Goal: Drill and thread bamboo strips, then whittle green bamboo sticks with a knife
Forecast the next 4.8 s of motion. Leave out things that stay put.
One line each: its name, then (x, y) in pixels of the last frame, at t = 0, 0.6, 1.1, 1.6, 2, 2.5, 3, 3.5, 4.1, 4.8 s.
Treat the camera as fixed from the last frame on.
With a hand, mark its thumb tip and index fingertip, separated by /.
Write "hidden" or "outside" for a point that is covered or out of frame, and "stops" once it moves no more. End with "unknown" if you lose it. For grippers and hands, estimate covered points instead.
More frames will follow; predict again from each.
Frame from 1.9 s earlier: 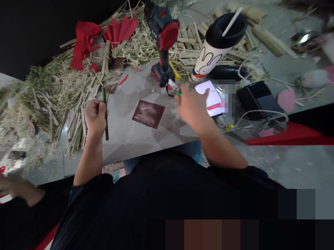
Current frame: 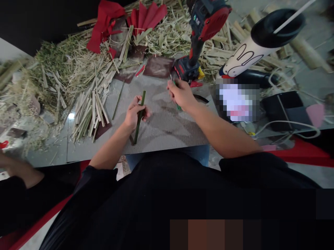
green bamboo strip: (139, 118) (141, 125) (144, 128) (143, 128) (144, 127) (145, 128) (147, 132) (144, 129) stops
green utility knife: (176, 97) (168, 115) (169, 116) (170, 113) (174, 101) (165, 110) (166, 105) (170, 99) (171, 102) (169, 118)
left hand: (145, 107)/(141, 102) (151, 107)/(147, 108) (151, 109)/(149, 108) (160, 111)/(151, 107) (150, 107)/(149, 107) (151, 108)/(153, 112) (151, 110)/(153, 116) (149, 108)/(151, 112) (155, 110)/(154, 114) (155, 110)/(150, 111)
right hand: (165, 80)/(169, 90) (154, 103)/(160, 110) (154, 109)/(160, 117) (154, 110)/(163, 112) (162, 100)/(169, 103) (158, 111)/(160, 109) (155, 103)/(160, 106) (160, 97)/(162, 99) (162, 103)/(164, 104) (154, 114)/(162, 119)

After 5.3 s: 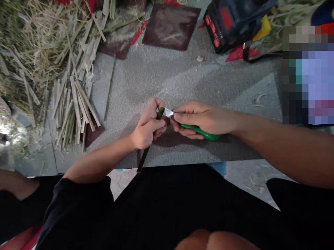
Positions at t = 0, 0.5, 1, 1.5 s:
left hand: (175, 117)/(160, 114) (184, 121)/(164, 117) (182, 126)/(160, 117) (185, 131)/(163, 118)
right hand: (165, 118)/(177, 131) (163, 119)/(180, 131) (163, 112)/(181, 125) (164, 121)/(183, 132)

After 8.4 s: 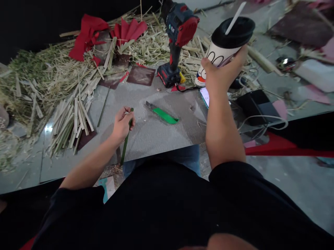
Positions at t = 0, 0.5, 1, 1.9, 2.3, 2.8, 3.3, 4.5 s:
green bamboo strip: (127, 135) (127, 137) (127, 135) (133, 133) (132, 132) (134, 131) (135, 132) (136, 133)
green utility knife: (162, 114) (162, 114) (158, 113) (151, 112) (154, 117) (158, 128) (159, 126) (158, 125)
white rabbit tumbler with black lid and straw: hidden (217, 58) (197, 64) (197, 64) (197, 64) hidden hidden hidden
left hand: (135, 112)/(130, 113) (133, 112)/(129, 113) (131, 111)/(127, 112) (138, 111)/(135, 113) (142, 114)/(138, 116) (156, 125)/(145, 122) (157, 122)/(147, 124) (152, 122)/(146, 125)

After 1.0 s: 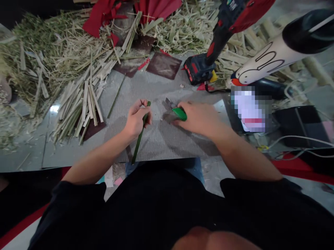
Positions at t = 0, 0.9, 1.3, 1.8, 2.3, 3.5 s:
green bamboo strip: (141, 133) (149, 132) (149, 131) (152, 131) (153, 132) (153, 134)
green utility knife: (180, 113) (173, 111) (178, 118) (181, 131) (183, 130) (181, 128)
left hand: (151, 106)/(145, 107) (158, 107)/(153, 109) (164, 111)/(156, 112) (182, 128)/(164, 121) (182, 126)/(166, 123) (175, 124)/(164, 124)

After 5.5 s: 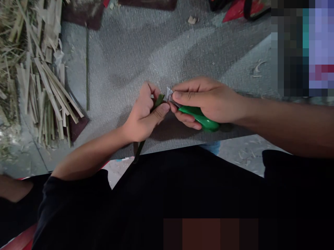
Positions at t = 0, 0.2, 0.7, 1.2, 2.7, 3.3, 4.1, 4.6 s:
green utility knife: (192, 112) (192, 115) (194, 117) (193, 117) (193, 118) (194, 118) (194, 120) (193, 121)
left hand: (172, 105)/(158, 103) (175, 109)/(161, 105) (176, 115)/(164, 107) (177, 121)/(160, 105) (180, 109)/(154, 101) (176, 112)/(163, 106) (177, 109)/(162, 106) (182, 115)/(159, 108)
right hand: (162, 96)/(176, 114) (164, 101)/(176, 119) (159, 103)/(172, 118) (160, 102)/(179, 119) (162, 104)/(175, 123) (158, 108)/(174, 121) (156, 107)/(175, 121) (157, 108)/(180, 120)

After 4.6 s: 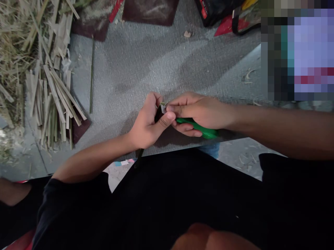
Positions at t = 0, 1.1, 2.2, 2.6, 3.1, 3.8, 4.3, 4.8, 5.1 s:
green utility knife: (190, 123) (186, 120) (188, 122) (189, 122) (187, 112) (188, 126) (187, 126) (187, 124) (190, 125)
left hand: (179, 117)/(159, 111) (180, 114)/(160, 111) (182, 125)/(159, 111) (182, 127)/(161, 113) (176, 118)/(159, 112) (175, 129)/(159, 112) (178, 134)/(160, 111) (174, 123)/(159, 110) (174, 124)/(161, 112)
right hand: (157, 111)/(178, 122) (156, 105)/(175, 118) (160, 113)/(177, 123) (160, 114)/(177, 123) (163, 89)/(175, 111) (157, 116)/(174, 126) (156, 117)/(177, 125) (156, 111)/(175, 122) (156, 116)/(174, 127)

